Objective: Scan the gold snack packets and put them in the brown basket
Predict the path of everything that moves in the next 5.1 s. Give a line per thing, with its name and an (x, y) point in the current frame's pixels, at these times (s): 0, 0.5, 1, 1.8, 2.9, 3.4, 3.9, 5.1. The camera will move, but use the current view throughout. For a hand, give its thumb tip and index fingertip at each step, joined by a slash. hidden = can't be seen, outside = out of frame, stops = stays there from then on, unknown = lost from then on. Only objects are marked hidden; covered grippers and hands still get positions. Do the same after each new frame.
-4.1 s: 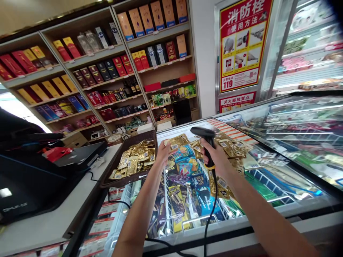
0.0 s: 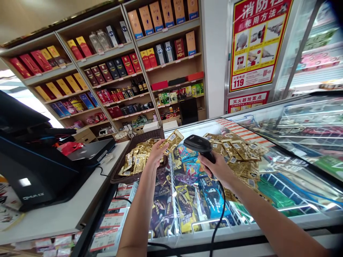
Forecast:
black barcode scanner: (202, 147) (201, 147) (204, 148) (237, 132) (231, 133) (205, 145) (192, 159) (199, 152)
gold snack packet: (173, 140) (174, 140) (162, 142) hidden hidden hidden hidden hidden
gold snack packet: hidden hidden hidden hidden (206, 133) (176, 143) (165, 142) (152, 152)
left hand: (172, 144)/(169, 142) (173, 145)/(169, 143) (160, 146)/(158, 141) (176, 143)/(174, 137) (205, 131)/(202, 129) (175, 141)/(175, 142) (163, 142)/(164, 142) (151, 147)/(151, 144)
right hand: (197, 156)/(200, 159) (197, 156)/(201, 160) (199, 158)/(202, 161) (229, 133)/(231, 140) (224, 134)/(225, 143) (200, 151)/(205, 157) (189, 170)/(192, 170) (196, 157)/(202, 161)

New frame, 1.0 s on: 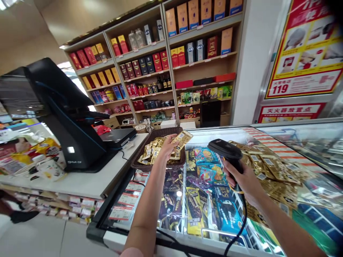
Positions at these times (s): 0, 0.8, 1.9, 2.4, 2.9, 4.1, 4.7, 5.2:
black barcode scanner: (229, 153) (276, 143) (266, 143) (232, 150) (213, 161) (222, 155) (264, 145) (254, 146)
gold snack packet: hidden hidden (230, 139) (197, 142) (186, 139) (170, 146) hidden hidden
gold snack packet: hidden hidden hidden hidden hidden hidden (234, 151) (214, 145)
left hand: (180, 142)/(178, 137) (196, 142)/(195, 136) (229, 136)/(226, 134) (197, 140)/(195, 141) (184, 138)/(184, 139) (170, 141)/(170, 139) (242, 162)/(239, 155) (212, 150)/(211, 147)
right hand: (222, 162)/(224, 166) (266, 142)/(264, 151) (258, 142)/(256, 153) (225, 155)/(228, 162) (209, 171)/(211, 172) (218, 161)/(223, 167) (256, 143)/(258, 154) (244, 147)/(247, 156)

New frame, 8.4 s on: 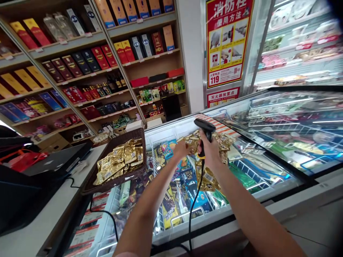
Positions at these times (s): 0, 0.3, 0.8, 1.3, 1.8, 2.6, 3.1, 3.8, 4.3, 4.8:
black barcode scanner: (206, 130) (201, 131) (183, 143) (174, 149) (174, 149) (177, 150) (212, 127) (192, 138) (176, 147) (175, 148)
gold snack packet: (190, 144) (185, 145) (153, 145) (148, 146) (149, 146) (128, 151) hidden hidden hidden hidden
gold snack packet: hidden hidden hidden hidden hidden hidden (183, 147) (172, 151) (145, 145) (145, 146)
left hand: (193, 148)/(189, 147) (186, 153)/(183, 148) (153, 152)/(152, 148) (150, 154)/(148, 149) (150, 154)/(148, 149) (134, 154)/(128, 149) (157, 145)/(157, 144) (171, 158)/(167, 148) (153, 152)/(145, 142) (150, 149)/(148, 146)
right hand: (199, 131)/(202, 139) (193, 134)/(197, 141) (177, 148)/(182, 154) (171, 159)/(176, 162) (170, 160)/(176, 163) (173, 160)/(180, 163) (207, 127)/(206, 135) (187, 140)/(189, 146) (172, 155)/(176, 158) (171, 158)/(177, 161)

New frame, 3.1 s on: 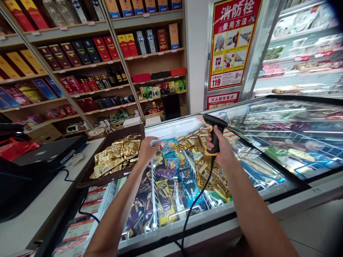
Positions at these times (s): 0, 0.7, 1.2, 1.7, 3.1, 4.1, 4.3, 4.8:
black barcode scanner: (216, 126) (195, 136) (179, 143) (177, 145) (190, 139) (204, 131) (200, 132) (191, 136)
gold snack packet: (185, 144) (173, 148) (148, 139) (148, 140) (118, 156) hidden hidden hidden
gold snack packet: hidden hidden hidden hidden hidden hidden (174, 142) (156, 136)
left hand: (158, 141)/(157, 140) (171, 155)/(167, 145) (153, 147)/(145, 137) (151, 145)/(148, 142) (125, 156)/(122, 152) unknown
right hand: (211, 126)/(209, 134) (190, 138)/(190, 144) (175, 152)/(178, 155) (173, 155)/(178, 158) (185, 144)/(187, 149) (199, 131)/(202, 140) (195, 133)/(199, 142) (185, 142)/(190, 147)

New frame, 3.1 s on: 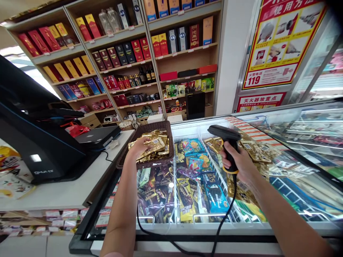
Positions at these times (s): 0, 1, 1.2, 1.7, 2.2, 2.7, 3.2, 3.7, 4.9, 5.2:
black barcode scanner: (228, 138) (246, 132) (241, 132) (228, 135) (212, 143) (211, 143) (214, 142) (255, 127) (234, 135) (218, 140)
gold snack packet: hidden hidden (202, 140) (188, 131) (185, 134) (185, 134) (160, 132) hidden hidden hidden
gold snack packet: hidden hidden hidden hidden hidden hidden hidden hidden (186, 131) (179, 126)
right hand: (224, 143)/(223, 148) (239, 131)/(241, 142) (235, 133)/(237, 143) (221, 141)/(225, 147) (208, 153)/(210, 156) (207, 154)/(210, 157) (211, 150)/(213, 156) (252, 129)/(243, 136) (230, 138)/(227, 144) (214, 147)/(216, 153)

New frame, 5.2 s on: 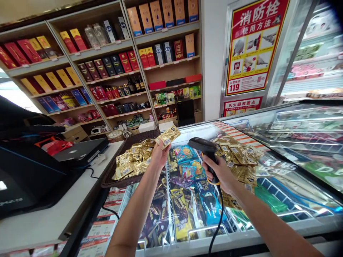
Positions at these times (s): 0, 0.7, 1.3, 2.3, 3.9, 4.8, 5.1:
black barcode scanner: (206, 149) (201, 152) (202, 153) (239, 134) (205, 148) (207, 149) (211, 146)
gold snack packet: hidden hidden hidden (219, 147) (182, 142) (165, 139) (146, 144)
right hand: (202, 157)/(205, 162) (198, 162)/(200, 164) (198, 162)/(201, 166) (236, 136)/(232, 144) (202, 157)/(206, 160) (203, 158)/(206, 161) (206, 154)/(209, 156)

